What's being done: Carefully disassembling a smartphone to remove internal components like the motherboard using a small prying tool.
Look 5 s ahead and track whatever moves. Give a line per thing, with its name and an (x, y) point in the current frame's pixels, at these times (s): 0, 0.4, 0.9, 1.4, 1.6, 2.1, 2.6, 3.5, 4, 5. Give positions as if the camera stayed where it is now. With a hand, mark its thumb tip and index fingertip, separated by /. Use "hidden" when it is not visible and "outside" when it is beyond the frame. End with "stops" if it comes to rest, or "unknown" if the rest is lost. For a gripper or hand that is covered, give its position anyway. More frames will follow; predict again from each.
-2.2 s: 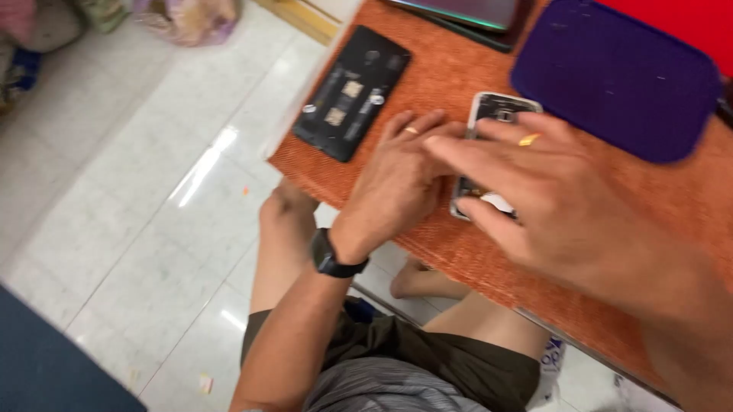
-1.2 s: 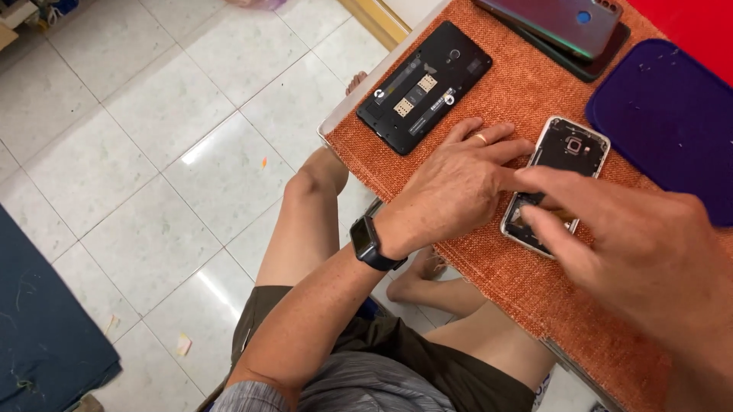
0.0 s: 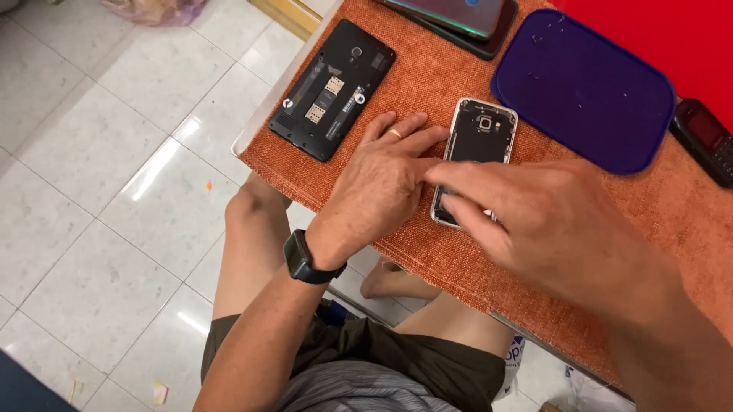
left hand: (419, 173)/(453, 171) (427, 172)/(459, 160) (446, 169)/(454, 169) (444, 178)/(458, 166) (452, 170)/(456, 170) (433, 168)/(474, 131) (449, 167)/(469, 126) (434, 164)/(477, 150) (447, 179)/(464, 163) (449, 173)/(449, 171)
right hand: (450, 200)/(427, 174) (447, 195)/(433, 176) (454, 205)/(426, 175) (451, 221)/(414, 187) (451, 202)/(426, 174) (452, 208)/(432, 172) (456, 204)/(421, 169) (461, 184)/(425, 172) (456, 208)/(425, 181) (453, 183)/(434, 166)

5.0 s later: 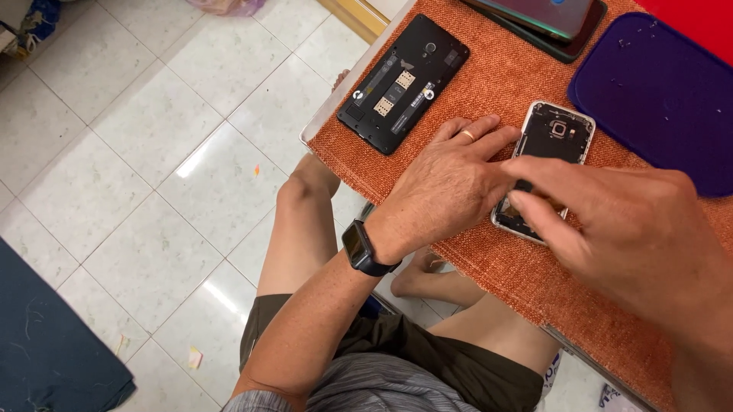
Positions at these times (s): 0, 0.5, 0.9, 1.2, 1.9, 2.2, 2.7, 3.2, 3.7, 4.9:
gold precision screwdriver: (543, 199) (514, 210) (519, 206) (547, 204) (540, 204) (537, 204) (532, 203) hidden hidden hidden
left hand: (515, 178)/(514, 176) (512, 184)/(531, 170) (519, 187)/(513, 173) (515, 181)/(517, 172) (503, 177)/(529, 170) (500, 188)/(530, 171) (517, 183)/(517, 173) (504, 190)/(529, 169) (521, 184)/(526, 170) (513, 188)/(532, 173)
right hand: (524, 188)/(506, 168) (524, 211)/(490, 185) (528, 209)/(494, 176) (527, 215)/(509, 150) (529, 225)/(479, 183) (527, 227)/(481, 187) (519, 206)/(502, 176) (523, 232)/(480, 194) (517, 201)/(502, 175) (522, 231)/(481, 198)

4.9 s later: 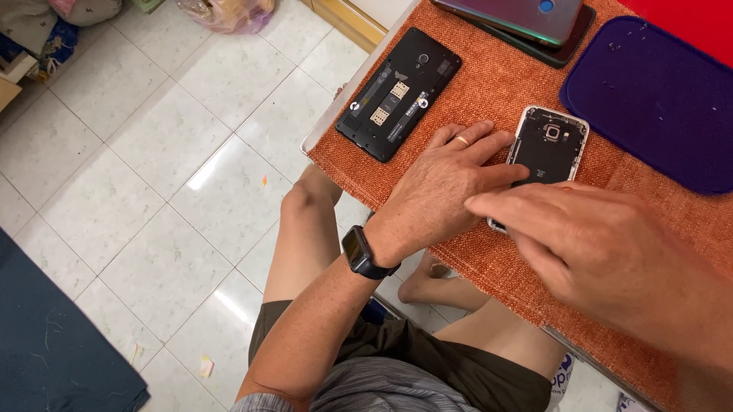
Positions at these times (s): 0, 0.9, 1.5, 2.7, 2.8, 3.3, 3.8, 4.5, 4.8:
left hand: (508, 190)/(526, 175) (502, 196)/(524, 174) (502, 183)/(524, 173) (509, 180)/(511, 160) (507, 180)/(516, 170) (484, 192)/(503, 179) (491, 190)/(505, 178) stops
right hand: (515, 232)/(473, 201) (520, 234)/(476, 197) (510, 217)/(487, 192) (507, 208)/(485, 176) (506, 207)/(484, 182) (521, 213)/(488, 181) outside outside outside

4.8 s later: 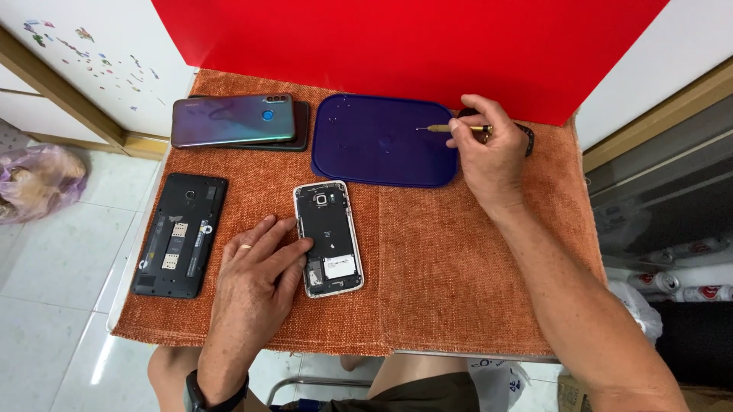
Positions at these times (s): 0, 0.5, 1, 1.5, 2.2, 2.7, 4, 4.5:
gold precision screwdriver: (458, 129) (454, 147) (387, 251) (384, 254) stops
right hand: (454, 120)/(460, 99) (457, 137)/(471, 116) (388, 247)/(380, 220) (383, 249)/(377, 223) (381, 252)/(373, 225) stops

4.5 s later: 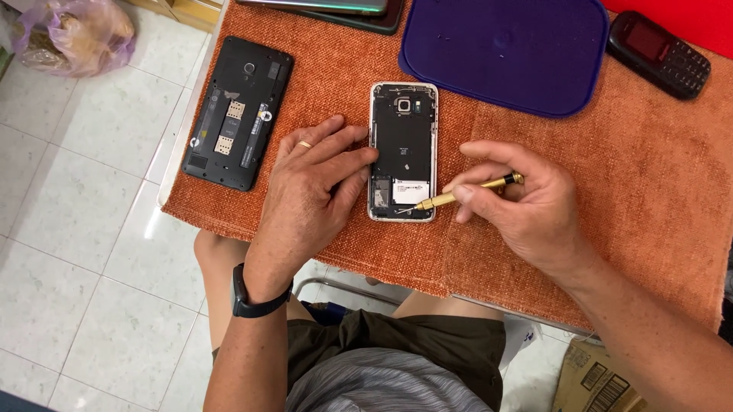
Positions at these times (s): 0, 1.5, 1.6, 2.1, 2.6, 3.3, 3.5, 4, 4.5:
left hand: (370, 170)/(377, 153) (369, 209)/(393, 211) (371, 210)/(392, 210) (365, 198)/(391, 202) (368, 204)/(386, 211) (365, 202)/(387, 210) (366, 205)/(388, 213) (377, 208)/(390, 214) (365, 199)/(386, 208)
right hand: (460, 192)/(461, 151) (452, 191)/(462, 148) (458, 187)/(466, 148) (456, 186)/(467, 143) (455, 184)/(466, 142) (453, 185)/(462, 144) (451, 187)/(460, 144) (467, 175)/(474, 146) (452, 188)/(464, 145)

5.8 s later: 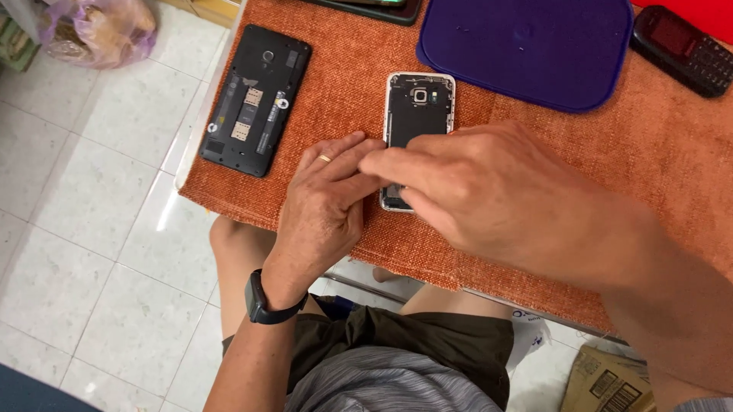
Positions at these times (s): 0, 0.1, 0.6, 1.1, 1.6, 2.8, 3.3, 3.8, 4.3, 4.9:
gold precision screwdriver: hidden hidden hidden hidden hidden (436, 177) (407, 196) (409, 200) stops
left hand: (361, 169)/(400, 167) (365, 167)/(395, 164) (364, 162)/(357, 163) (362, 168)/(391, 148) (357, 171)/(399, 169) (367, 167)/(392, 174) (346, 160)/(376, 156) (387, 171)/(391, 146) (391, 171)/(391, 146) (391, 175)/(401, 147)
right hand: (401, 187)/(361, 162) (416, 188)/(367, 180) (412, 193)/(366, 185) (402, 195)/(369, 170) (427, 195)/(374, 179) (425, 174)/(403, 161) (420, 194)/(374, 172) (412, 188)/(368, 160) (393, 200)/(374, 177) (414, 214)/(366, 173)

